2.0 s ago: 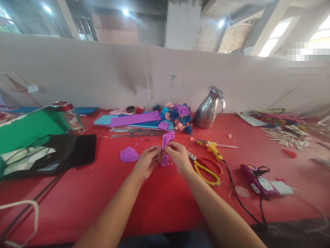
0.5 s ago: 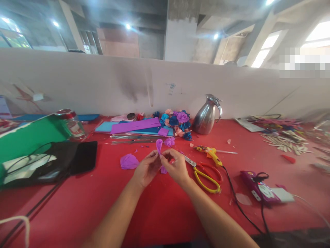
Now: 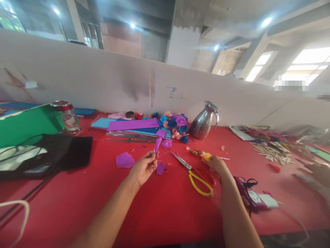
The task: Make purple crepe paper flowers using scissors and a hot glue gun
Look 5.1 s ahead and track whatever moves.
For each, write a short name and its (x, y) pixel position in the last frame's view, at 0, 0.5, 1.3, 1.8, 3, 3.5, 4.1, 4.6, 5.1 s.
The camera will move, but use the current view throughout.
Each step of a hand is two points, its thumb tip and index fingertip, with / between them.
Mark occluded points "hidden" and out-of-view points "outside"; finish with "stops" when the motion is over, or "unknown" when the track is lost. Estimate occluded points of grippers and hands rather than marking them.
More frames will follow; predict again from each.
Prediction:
yellow hot glue gun: (206, 156) (207, 153) (180, 158) (178, 155) hidden (213, 159) stops
left hand: (156, 156)/(155, 154) (155, 156)/(155, 154) (159, 156)/(156, 157) (158, 157)/(157, 157) (156, 153)/(154, 153) (158, 153)/(156, 156) (163, 157)/(160, 156) (161, 155)/(159, 154) (160, 156)/(160, 155)
right hand: (205, 160)/(208, 163) (206, 157)/(207, 159) (176, 165)/(178, 162) (174, 162)/(177, 161) unknown

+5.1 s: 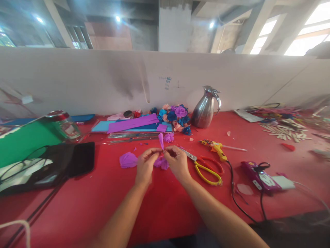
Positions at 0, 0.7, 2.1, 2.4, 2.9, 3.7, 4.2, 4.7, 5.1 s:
rolled purple crepe paper bud: (161, 141) (158, 143) (159, 153) (159, 151) (161, 155) (158, 150) (157, 150) (156, 149) (160, 145)

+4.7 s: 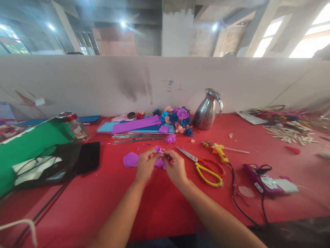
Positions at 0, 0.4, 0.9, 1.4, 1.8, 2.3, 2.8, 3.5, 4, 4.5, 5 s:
rolled purple crepe paper bud: (158, 149) (163, 145) (162, 152) (136, 137) (132, 137) (144, 138) (124, 136) (142, 138) (140, 138) (140, 138) (144, 139)
left hand: (163, 154)/(163, 151) (164, 154)/(164, 150) (164, 154)/(163, 153) (143, 143)/(141, 144) (139, 143)/(136, 145) (148, 147)/(144, 148) (132, 142)/(128, 144) (146, 146)/(144, 148) (145, 145)/(143, 147) (145, 146)/(143, 148) (148, 147)/(146, 148)
right hand: (164, 157)/(161, 156) (164, 157)/(162, 156) (164, 157)/(162, 156) (175, 149)/(176, 156) (165, 154)/(162, 153) (156, 163)/(153, 163) (194, 137)/(191, 135) (153, 170)/(153, 173) (153, 172)/(152, 172) (164, 167)/(161, 164) (165, 162)/(163, 166)

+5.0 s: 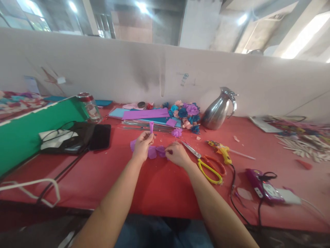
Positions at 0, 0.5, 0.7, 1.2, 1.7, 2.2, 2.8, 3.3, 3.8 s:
rolled purple crepe paper bud: (152, 127) (163, 137) (160, 137) (147, 136) (154, 156) (151, 166) (149, 162) (154, 158) (157, 157)
yellow hot glue gun: (223, 150) (223, 150) (223, 150) (223, 150) (223, 150) (223, 150) (224, 151) (225, 145) (201, 170)
purple crepe paper petal: (169, 152) (167, 150) (165, 147) (165, 147) (167, 162) (166, 177) (163, 172) (166, 167) (167, 168)
left hand: (155, 135)/(152, 136) (164, 144)/(160, 145) (164, 144)/(160, 146) (159, 142)/(157, 142) (168, 159)/(167, 159) (165, 171)/(165, 168) (162, 167)/(161, 167) (164, 161)/(163, 162) (163, 161)/(163, 162)
right hand: (168, 153)/(165, 156) (168, 152)/(166, 152) (169, 148)/(168, 147) (170, 146)/(168, 145) (173, 163)/(172, 155) (172, 180)/(167, 175) (226, 156)/(225, 156) (215, 152)/(217, 149) (200, 173)/(195, 172)

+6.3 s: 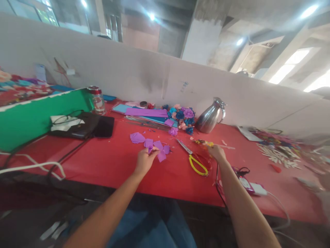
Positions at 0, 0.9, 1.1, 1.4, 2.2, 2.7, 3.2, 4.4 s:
rolled purple crepe paper bud: (150, 149) (151, 142) (151, 141) (152, 141) (157, 144) (157, 144) (157, 145) (161, 148)
purple crepe paper petal: (161, 156) (170, 143) (167, 142) (166, 142) (163, 143) (162, 143) (162, 144) (164, 147)
right hand: (205, 144)/(207, 147) (174, 142)/(174, 145) (172, 141)/(173, 143) (173, 141)/(172, 143) (168, 145)/(166, 146) (167, 146)/(165, 146) (167, 145)/(164, 146) (162, 152)/(159, 152)

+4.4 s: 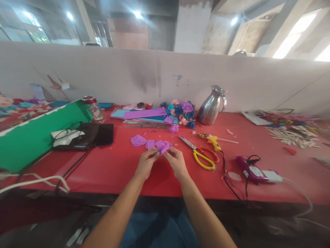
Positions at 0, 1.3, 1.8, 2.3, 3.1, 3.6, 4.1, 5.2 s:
rolled purple crepe paper bud: (162, 148) (164, 147) (166, 148) (166, 148) (165, 147) (165, 145) (168, 145) (168, 146)

